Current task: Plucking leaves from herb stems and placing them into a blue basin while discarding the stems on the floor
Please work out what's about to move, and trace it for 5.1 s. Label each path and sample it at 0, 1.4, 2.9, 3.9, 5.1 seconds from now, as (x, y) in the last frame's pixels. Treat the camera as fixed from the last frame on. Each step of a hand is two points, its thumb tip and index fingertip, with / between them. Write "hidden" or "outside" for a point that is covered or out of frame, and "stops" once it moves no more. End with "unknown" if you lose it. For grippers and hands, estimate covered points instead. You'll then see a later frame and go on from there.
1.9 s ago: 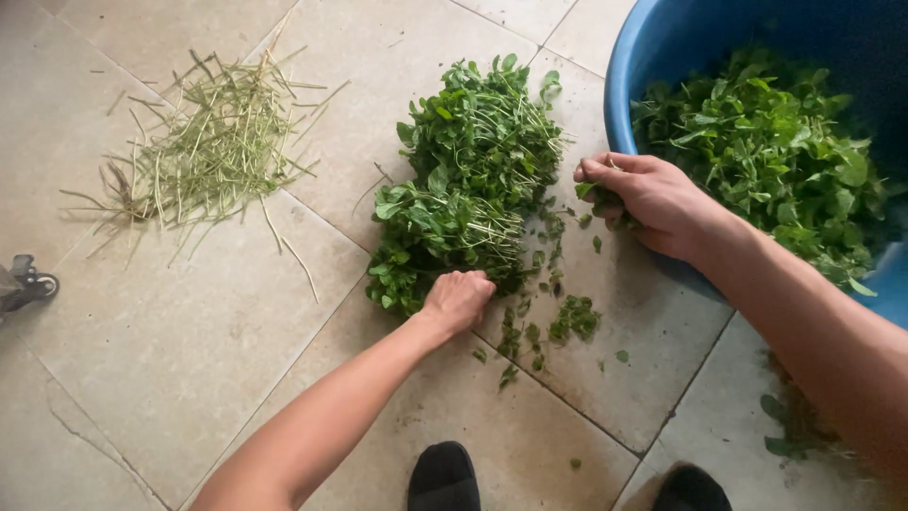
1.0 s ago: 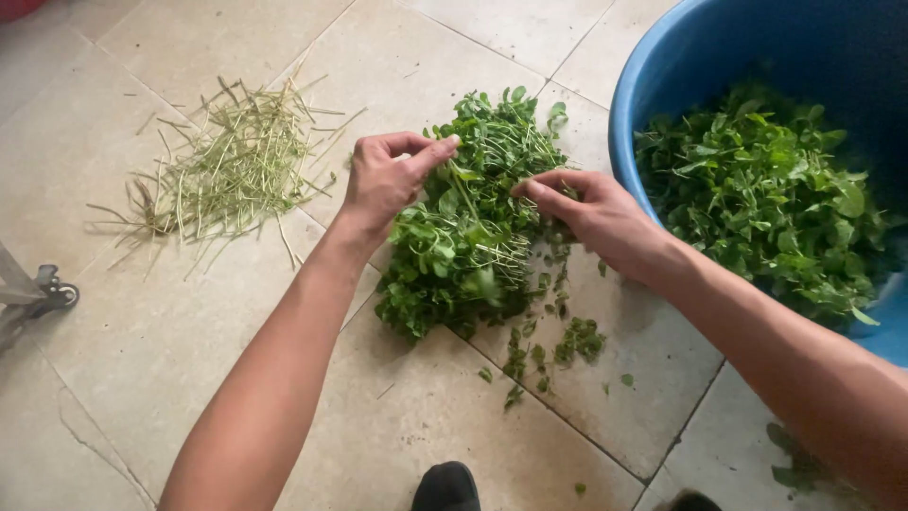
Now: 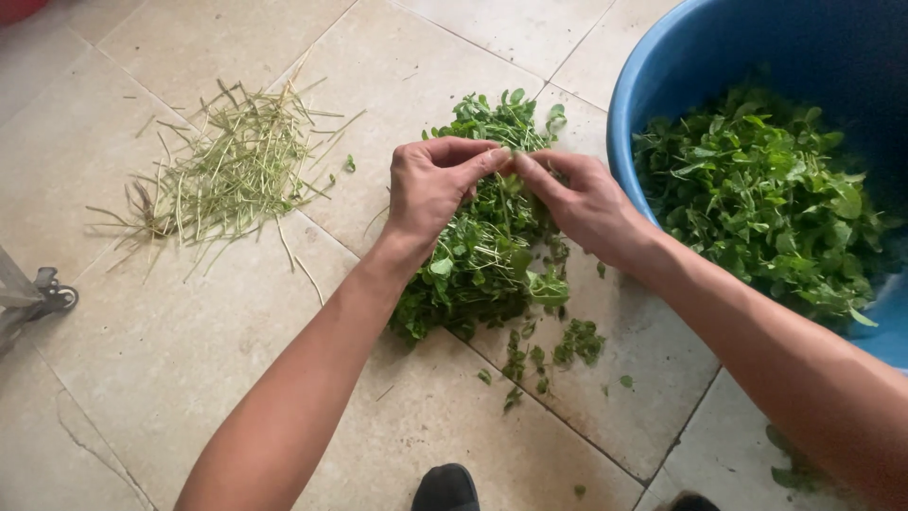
handful of plucked green leaves: (558, 179) (552, 212) (578, 199) (584, 197) (600, 240)
green herb sprig: (515, 199) (508, 194) (493, 175) (485, 170) hidden
left hand: (506, 150)/(496, 141) (509, 185)/(498, 167) (497, 154)/(484, 146) (488, 151)/(471, 151) (421, 216)/(415, 216)
right hand: (515, 167)/(505, 181) (518, 218)/(516, 229) (538, 201)/(539, 213) (541, 179)/(538, 186) (568, 199)/(563, 211)

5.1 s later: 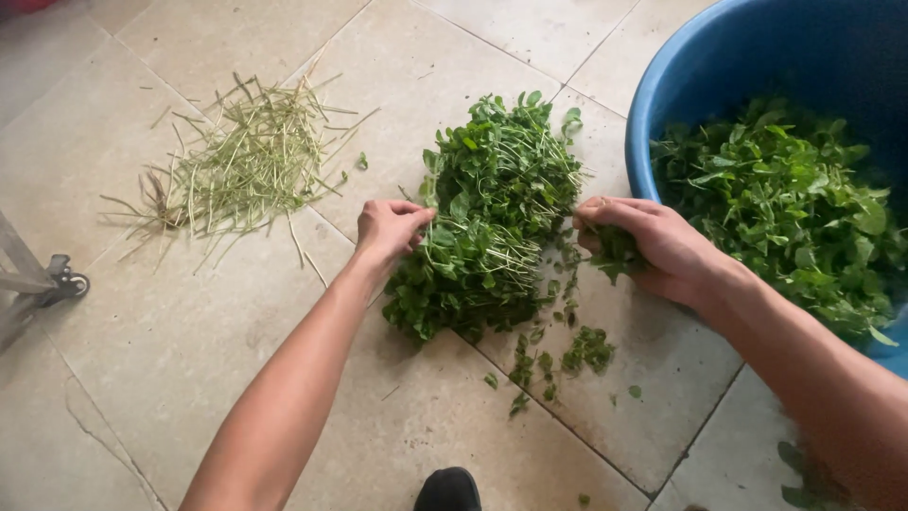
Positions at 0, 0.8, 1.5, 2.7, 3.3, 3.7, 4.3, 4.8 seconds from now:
handful of plucked green leaves: (614, 247) (603, 228) (589, 213) (577, 215) (595, 195) (585, 209) (597, 246) (611, 245)
green herb sprig: (437, 230) (479, 235) (508, 226) (529, 197) (529, 185) (528, 195) hidden hidden
left hand: (432, 217)/(425, 216) (495, 199)/(495, 194) (500, 203)/(507, 199) (526, 187)/(518, 173) (519, 168)/(507, 168) (521, 178)/(508, 176) (464, 218)/(454, 215) (460, 214)/(463, 209)
right hand: (583, 205)/(577, 217) (571, 176)/(561, 192) (550, 206)/(548, 228) (539, 216)/(536, 220) (556, 182)/(547, 182) (553, 204)/(547, 211) (585, 191)/(574, 205) (565, 203)/(570, 215)

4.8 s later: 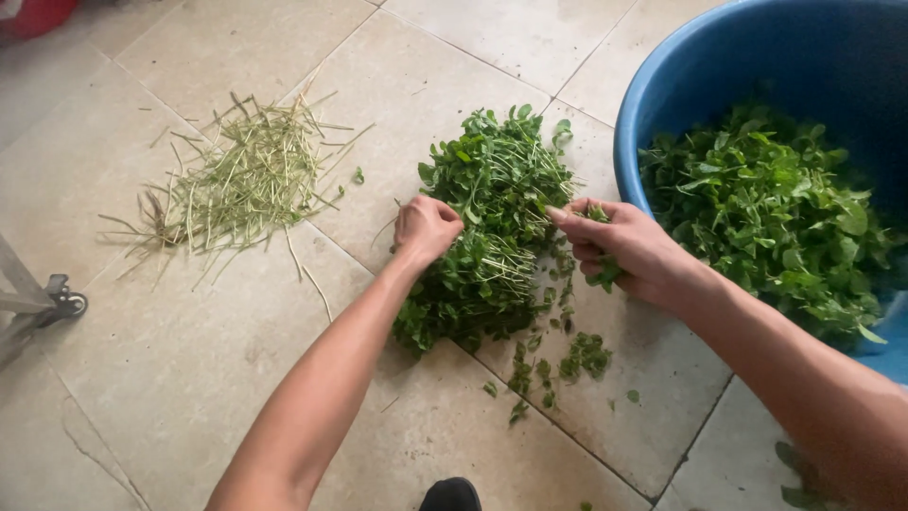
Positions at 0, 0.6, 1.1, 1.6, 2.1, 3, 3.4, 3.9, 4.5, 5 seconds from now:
handful of plucked green leaves: (603, 253) (596, 212) (595, 241) (579, 231) (581, 228) (588, 257) (598, 257) (611, 270) (586, 273) (584, 273)
green herb sprig: (458, 230) (543, 202) (500, 208) (508, 197) (505, 178) (449, 157) hidden hidden hidden hidden
green herb sprig: hidden hidden hidden hidden hidden hidden (489, 266) (518, 270) (541, 230) (539, 232)
left hand: (456, 226)/(459, 222) (530, 218)/(541, 209) (504, 195)/(489, 192) (496, 175)/(489, 178) (493, 156)/(485, 156) (461, 159)/(453, 154) (486, 267)/(487, 265) (517, 279)/(516, 272) (538, 219)/(536, 212) (540, 226)/(536, 217)
right hand: (557, 213)/(562, 224) (550, 197)/(552, 198) (549, 223)/(538, 225) (535, 221)/(528, 219) (552, 218)/(543, 225) (566, 212)/(556, 224) (582, 209)/(575, 224) (568, 234)/(568, 244) (550, 233)/(538, 239) (546, 243)/(541, 249)

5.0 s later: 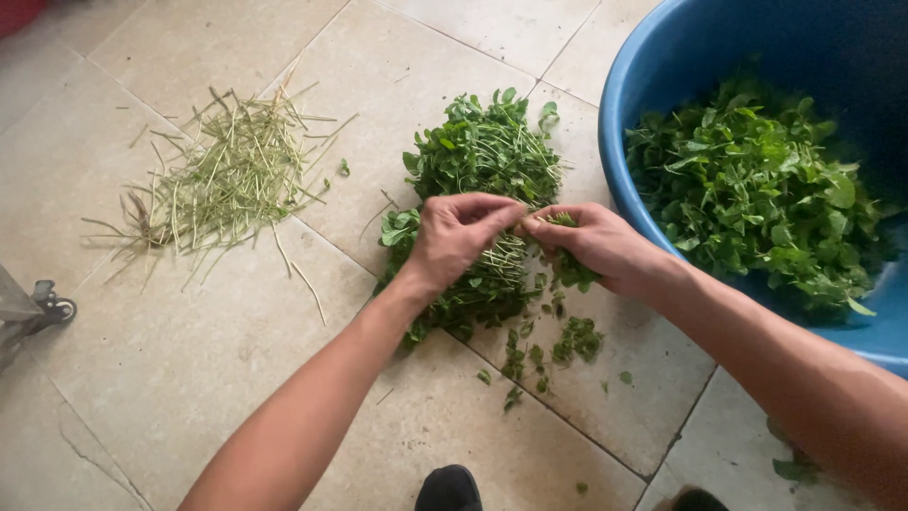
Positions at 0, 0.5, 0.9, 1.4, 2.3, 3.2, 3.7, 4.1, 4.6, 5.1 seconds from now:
handful of plucked green leaves: (570, 257) (594, 251) (596, 254) (581, 232) (586, 210) (557, 220) (563, 224) (560, 216) (566, 233) (562, 230)
green herb sprig: hidden hidden (488, 265) (489, 193) (502, 220) (523, 210) (517, 208) (520, 193) (491, 175) (506, 184)
left hand: (523, 211)/(520, 202) (457, 242)/(466, 237) (481, 263)/(485, 265) (487, 186)/(481, 177) (494, 215)/(501, 211) (515, 194)/(504, 178) (514, 194)/(504, 178) (513, 187)/(511, 171) (483, 163)/(473, 156) (495, 180)/(487, 175)
right hand: (531, 228)/(526, 234) (556, 210)/(551, 223) (554, 214)/(555, 230) (542, 190)/(534, 192) (543, 202)/(545, 215) (526, 217)/(519, 217) (523, 199)/(515, 200) (531, 191)/(530, 202) (527, 222)/(523, 225) (530, 204)/(529, 211)

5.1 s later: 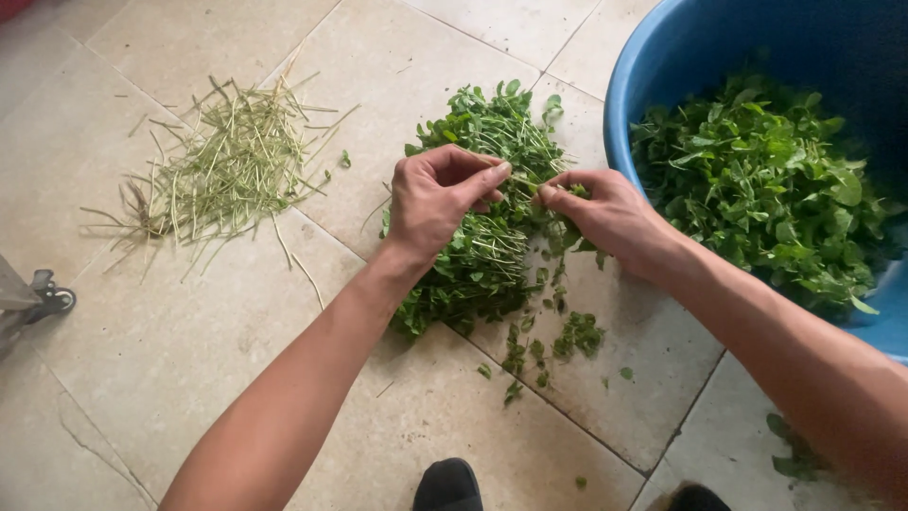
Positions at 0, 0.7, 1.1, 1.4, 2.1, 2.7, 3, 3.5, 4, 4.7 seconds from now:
handful of plucked green leaves: (569, 223) (596, 234) (609, 238) (591, 235) (572, 210) (590, 219) (567, 218) (565, 210) (569, 218) (583, 237)
green herb sprig: hidden (492, 259) (487, 227) (444, 160) (529, 185) (504, 184) (502, 186) (512, 185) (514, 190) (496, 168)
left hand: (503, 170)/(494, 165) (489, 268)/(499, 261) (492, 214)/(493, 213) (438, 115)/(428, 105) (511, 152)/(511, 133) (489, 145)/(484, 124) (481, 135)/(473, 122) (523, 188)/(511, 171) (514, 179)/(504, 164) (496, 149)/(489, 141)
right hand: (537, 196)/(535, 203) (579, 181)/(573, 194) (569, 192)/(569, 205) (541, 197)/(538, 201) (524, 181)/(512, 185) (530, 196)/(526, 188) (531, 222)/(534, 226) (532, 214)/(536, 215) (529, 210)/(520, 212) (521, 206)/(520, 207)

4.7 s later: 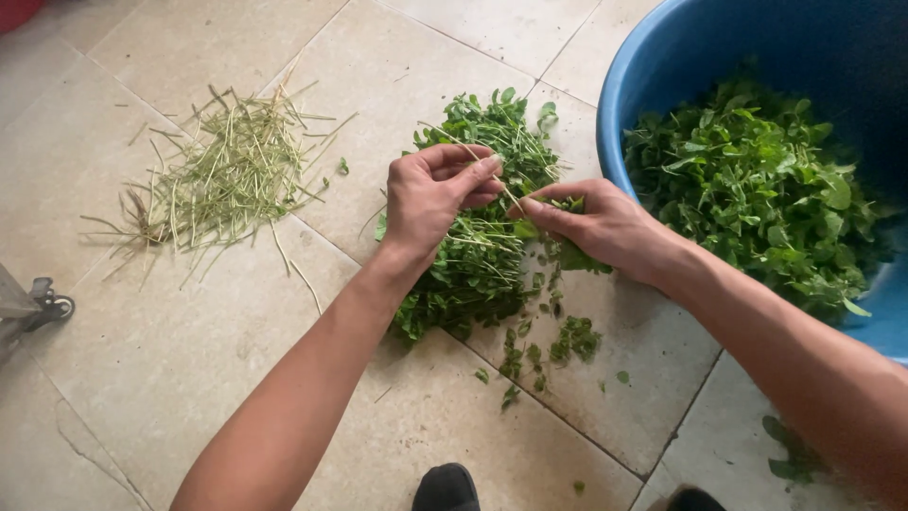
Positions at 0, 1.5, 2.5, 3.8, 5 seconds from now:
handful of plucked green leaves: (577, 241) (600, 249) (608, 231) (619, 243) (570, 238)
green herb sprig: hidden (467, 187) (486, 230) (478, 267) (525, 216)
left hand: (491, 156)/(484, 149) (455, 190)/(464, 187) (497, 209)/(505, 201) (502, 202)/(512, 197) (519, 182)/(511, 173)
right hand: (516, 212)/(515, 213) (560, 204)/(558, 216) (563, 174)/(562, 175) (563, 214)/(559, 216) (528, 220)/(522, 222)

